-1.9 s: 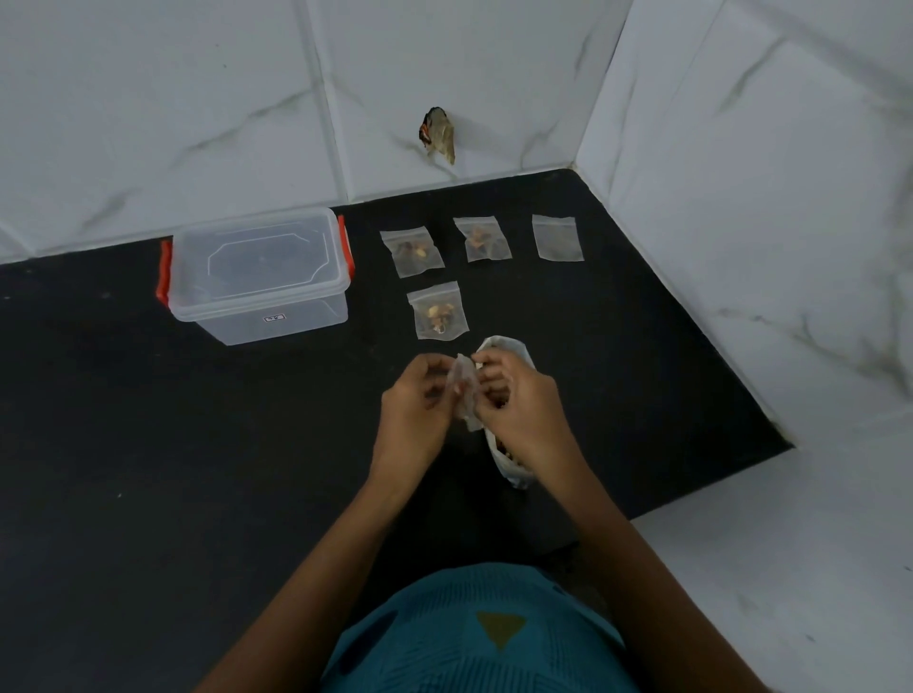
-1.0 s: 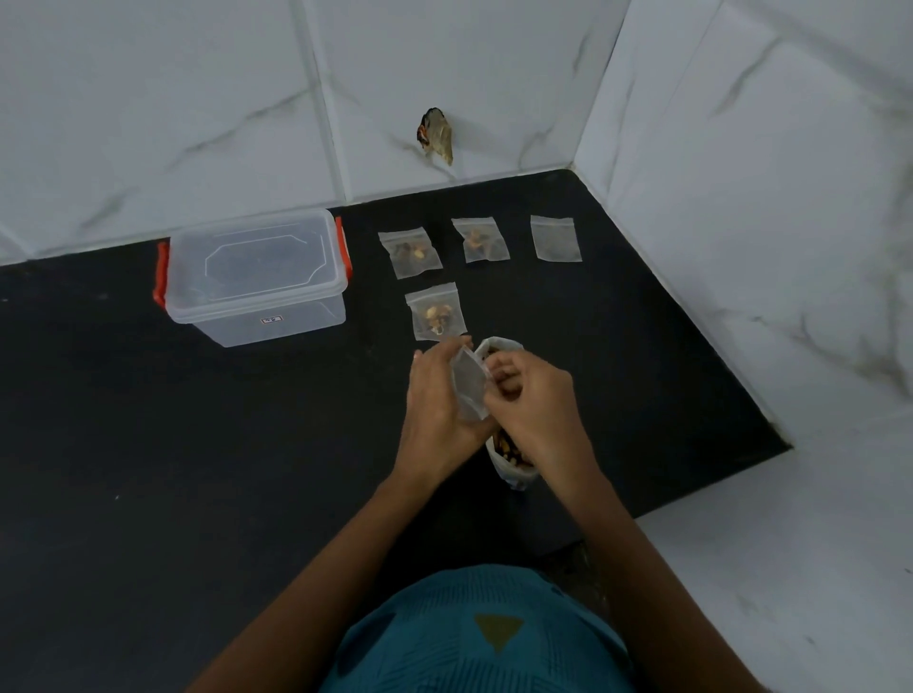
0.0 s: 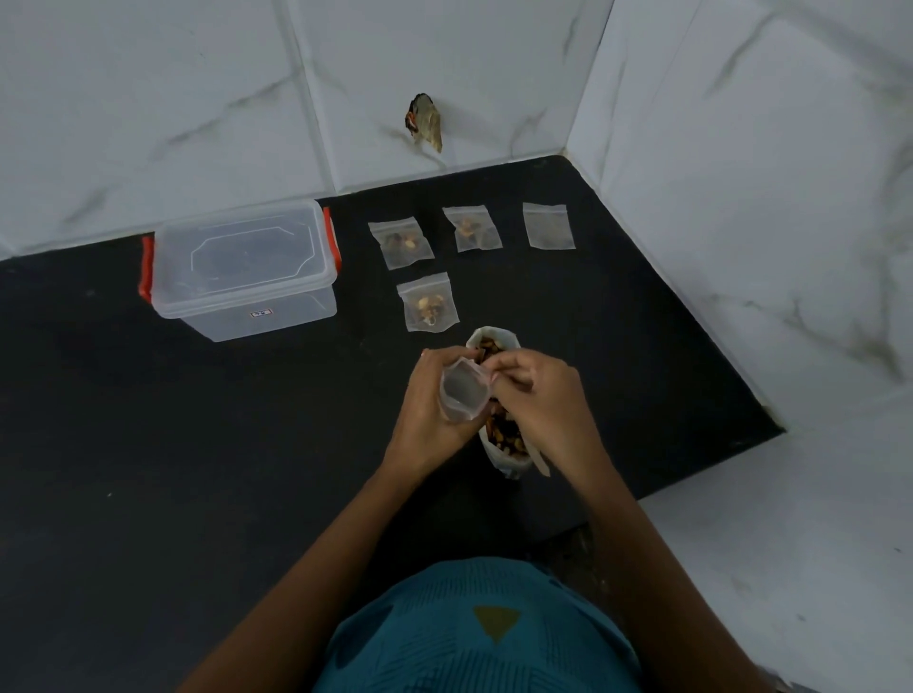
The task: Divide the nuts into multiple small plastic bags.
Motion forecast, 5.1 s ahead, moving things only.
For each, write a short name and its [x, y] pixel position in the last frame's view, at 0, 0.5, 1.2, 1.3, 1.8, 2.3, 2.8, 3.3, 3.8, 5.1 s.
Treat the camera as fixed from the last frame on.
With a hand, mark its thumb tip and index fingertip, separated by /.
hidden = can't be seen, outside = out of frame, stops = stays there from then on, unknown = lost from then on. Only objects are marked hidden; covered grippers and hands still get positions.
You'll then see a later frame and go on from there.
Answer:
small clear zip bag: [464, 390] [451, 415] [463, 446] [468, 446] [471, 449] [471, 447] [470, 447] [472, 448] [474, 448] [489, 413]
small wooden spoon: [531, 449] [525, 432] [551, 413] [546, 410] [537, 405] [546, 404] [547, 388] [547, 408] [556, 411] [561, 403]
left hand: [504, 401]/[479, 348] [481, 426]/[461, 379] [491, 455]/[478, 415] [495, 455]/[484, 419] [499, 459]/[492, 427] [498, 457]/[491, 422] [498, 458]/[490, 423] [500, 458]/[492, 423] [502, 461]/[494, 425] [520, 428]/[485, 373]
right hand: [491, 370]/[476, 360] [521, 475]/[516, 431] [549, 400]/[542, 394] [545, 403]/[539, 394] [550, 393]/[537, 397] [564, 386]/[551, 395] [552, 378]/[543, 376] [546, 392]/[540, 401] [575, 395]/[559, 400] [580, 375]/[564, 387]

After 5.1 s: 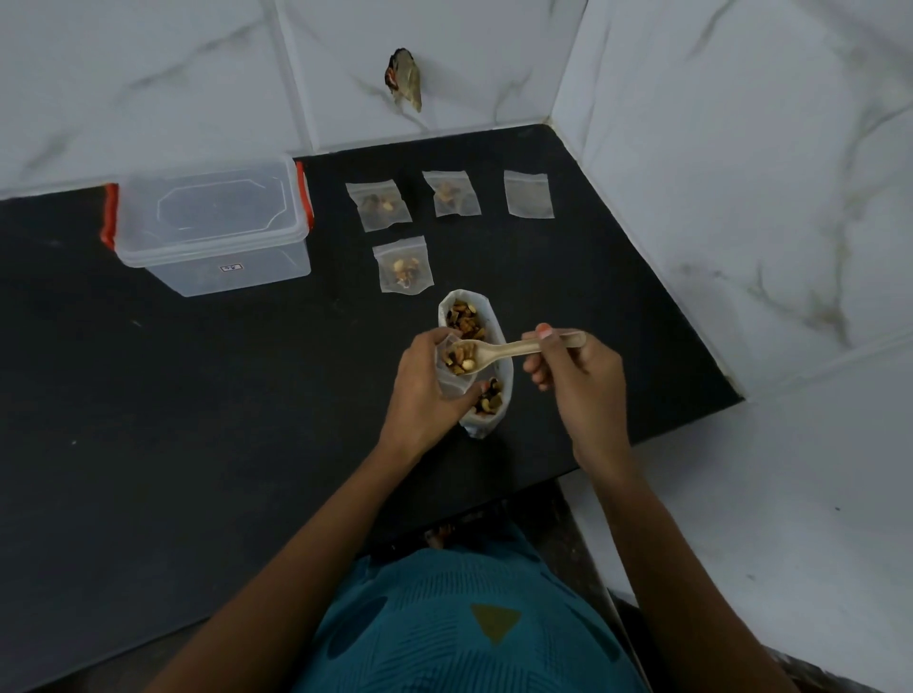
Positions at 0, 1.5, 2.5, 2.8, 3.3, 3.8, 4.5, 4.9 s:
small clear zip bag: [455, 369] [440, 401] [442, 404] [439, 402] [442, 400] [442, 401] [441, 400] [436, 382]
small wooden spoon: [515, 349] [501, 392] [495, 378] [511, 348] [517, 339] [507, 353] [530, 358] [538, 348]
left hand: [485, 384]/[452, 330] [463, 413]/[450, 369] [460, 415]/[450, 362] [459, 415]/[451, 370] [461, 413]/[449, 361] [460, 411]/[452, 364] [461, 413]/[451, 364] [461, 397]/[436, 348]
right hand: [540, 328]/[524, 339] [503, 389]/[492, 389] [507, 383]/[494, 377] [522, 351]/[515, 342] [524, 347]/[521, 335] [514, 357]/[509, 348] [556, 347]/[540, 350] [571, 338]/[553, 339]

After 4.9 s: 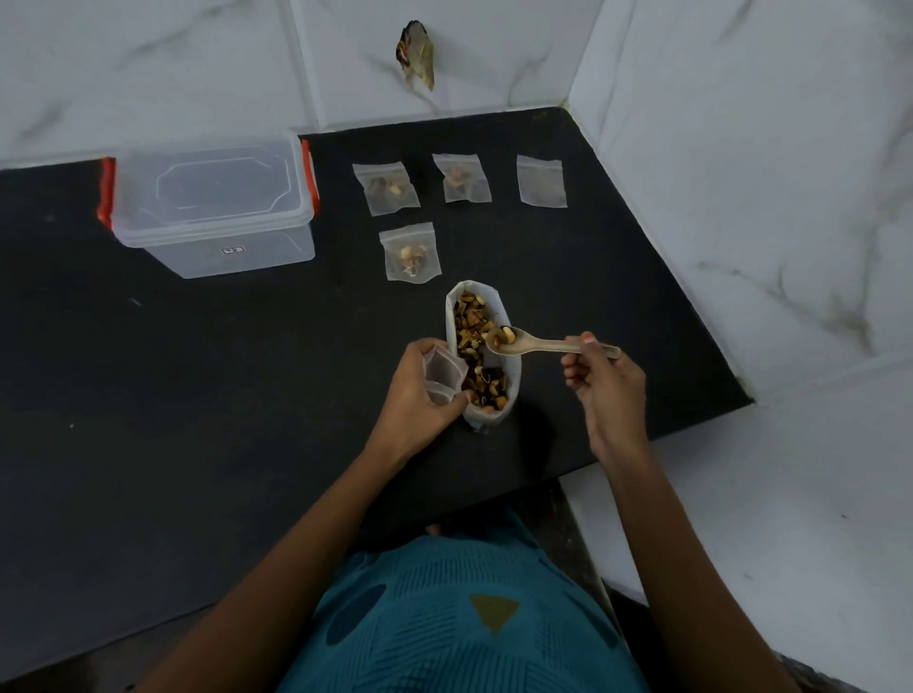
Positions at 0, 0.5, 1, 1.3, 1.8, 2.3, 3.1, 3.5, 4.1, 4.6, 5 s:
small clear zip bag: [442, 376] [459, 362] [454, 364] [440, 370] [444, 386] [445, 387] [444, 381] [462, 365] [451, 363] [440, 370] [443, 371]
small wooden spoon: [549, 344] [498, 355] [502, 358] [549, 332] [516, 363] [531, 373] [543, 364] [515, 348] [503, 358] [514, 353] [495, 375]
left hand: [468, 392]/[443, 341] [487, 376]/[461, 326] [488, 376]/[460, 326] [464, 383]/[442, 336] [464, 398]/[447, 355] [468, 397]/[455, 355] [464, 395]/[444, 348] [487, 382]/[464, 332] [478, 374]/[452, 326] [465, 386]/[441, 335] [467, 389]/[444, 336]
right hand: [584, 336]/[565, 337] [504, 349]/[492, 343] [517, 353]/[503, 340] [569, 323]/[559, 314] [526, 361]/[519, 358] [556, 361]/[538, 365] [576, 355]/[561, 355] [539, 335]/[525, 337] [519, 364]/[509, 346] [521, 364]/[516, 349] [497, 404]/[496, 378]

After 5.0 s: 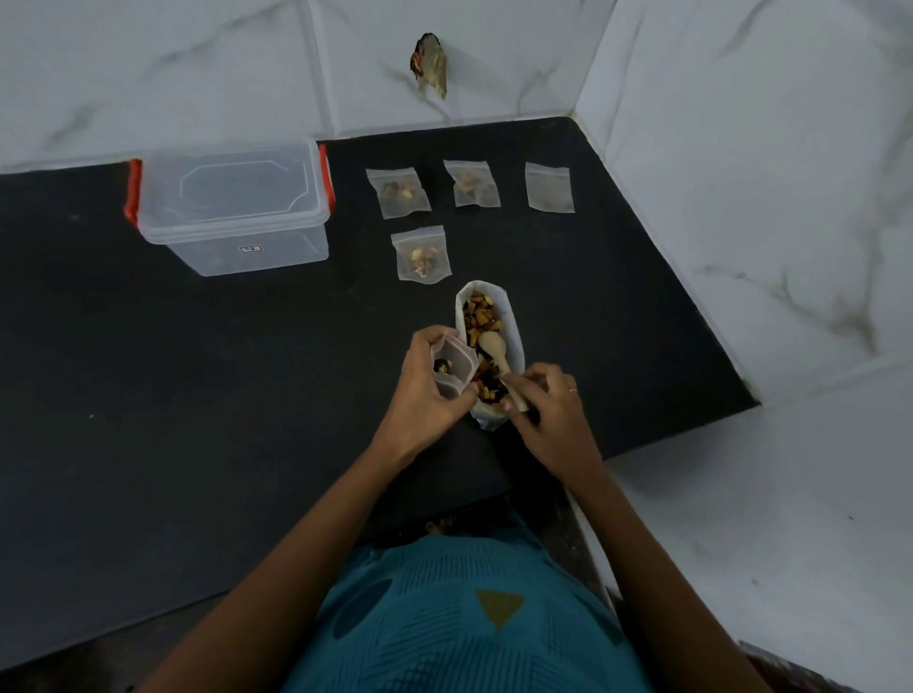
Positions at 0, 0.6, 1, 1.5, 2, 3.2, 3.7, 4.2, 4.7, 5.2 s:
small clear zip bag: [454, 366] [470, 362] [476, 358] [478, 366] [491, 365] [488, 336] [500, 347] [505, 354] [501, 350] [508, 353]
small wooden spoon: [504, 372] [507, 385] [509, 394] stops
left hand: [477, 384]/[455, 331] [506, 389]/[466, 325] [450, 320]/[467, 308] [458, 310]/[477, 296] [461, 313]/[480, 299] [494, 303]/[499, 291] [507, 316]/[508, 290] [509, 315]/[509, 306] [499, 311]/[500, 300] [484, 313]/[495, 304]
right hand: [506, 400]/[504, 376] [478, 364]/[480, 362] [518, 329]/[509, 327] [503, 348]/[507, 345] [513, 325]/[529, 331] [529, 298]/[519, 292] [531, 309]/[520, 306] [520, 311]/[520, 306] [518, 317]/[511, 305] [515, 318]/[513, 308]

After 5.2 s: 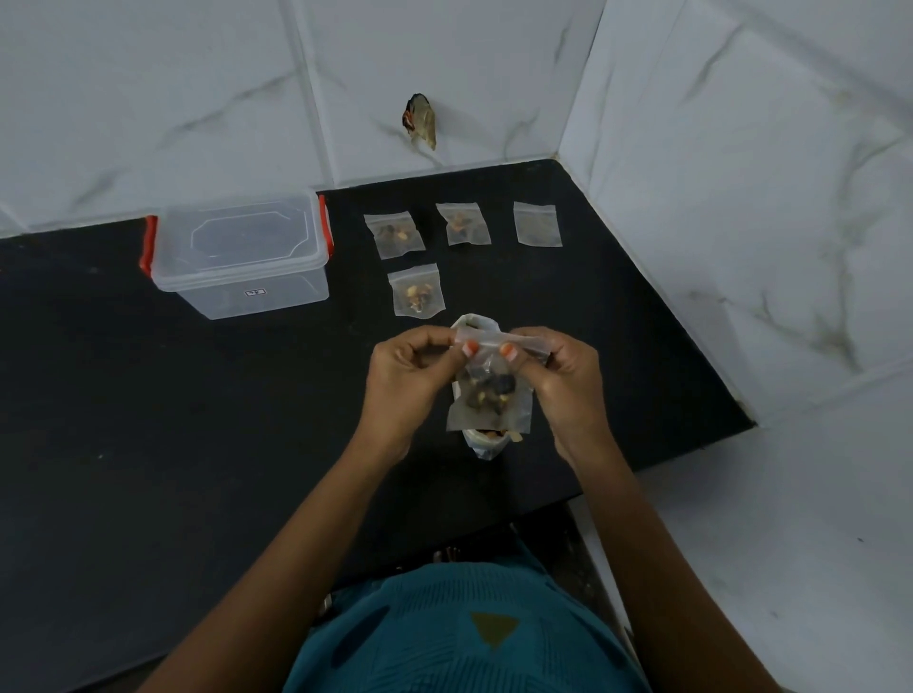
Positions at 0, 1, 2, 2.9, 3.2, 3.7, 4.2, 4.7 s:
small clear zip bag: [494, 381] [486, 370] [486, 339] [473, 313] [469, 312] [477, 298] [492, 263] [487, 270]
left hand: [469, 344]/[478, 336] [463, 336]/[474, 325] [468, 322]/[475, 305] [463, 295]/[466, 269] [464, 293]/[468, 281] [478, 285]/[481, 270] [493, 248]/[493, 239] [467, 261]/[458, 250]
right hand: [500, 348]/[497, 339] [490, 345]/[486, 331] [515, 320]/[512, 308] [503, 298]/[498, 287] [498, 298]/[494, 286] [502, 286]/[498, 273] [507, 246]/[501, 243] [499, 253]/[497, 253]

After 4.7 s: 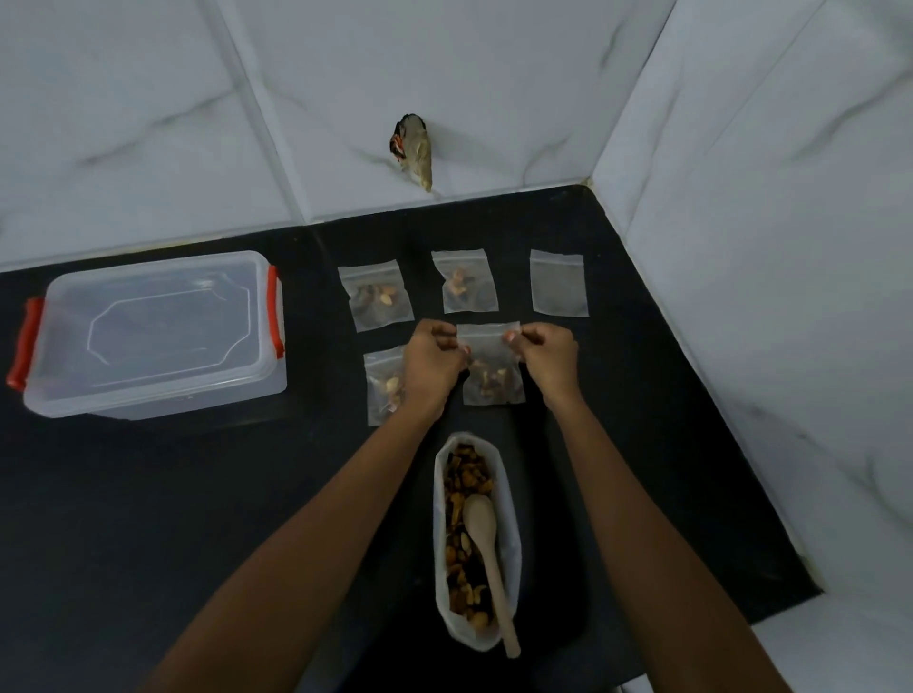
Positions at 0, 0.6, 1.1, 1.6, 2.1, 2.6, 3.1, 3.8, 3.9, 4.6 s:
small clear zip bag: [558, 283] [558, 283] [558, 283] [548, 299] [473, 471] [401, 608] [388, 571] [409, 585] [408, 579] [394, 582]
left hand: [465, 349]/[454, 330] [521, 309]/[526, 294] [539, 287]/[536, 287] [525, 312]/[510, 291] [440, 464]/[437, 440] [387, 563]/[397, 550] [390, 571]/[404, 575] [393, 564]/[376, 528] [397, 563]/[398, 526] [454, 590]/[415, 532]
right hand: [508, 333]/[505, 332] [576, 293]/[579, 284] [581, 294]/[580, 284] [581, 313]/[589, 300] [516, 482]/[515, 467] [445, 560]/[432, 539] [394, 587]/[387, 565] [453, 546]/[437, 544] [448, 546]/[424, 531] [407, 566]/[411, 535]

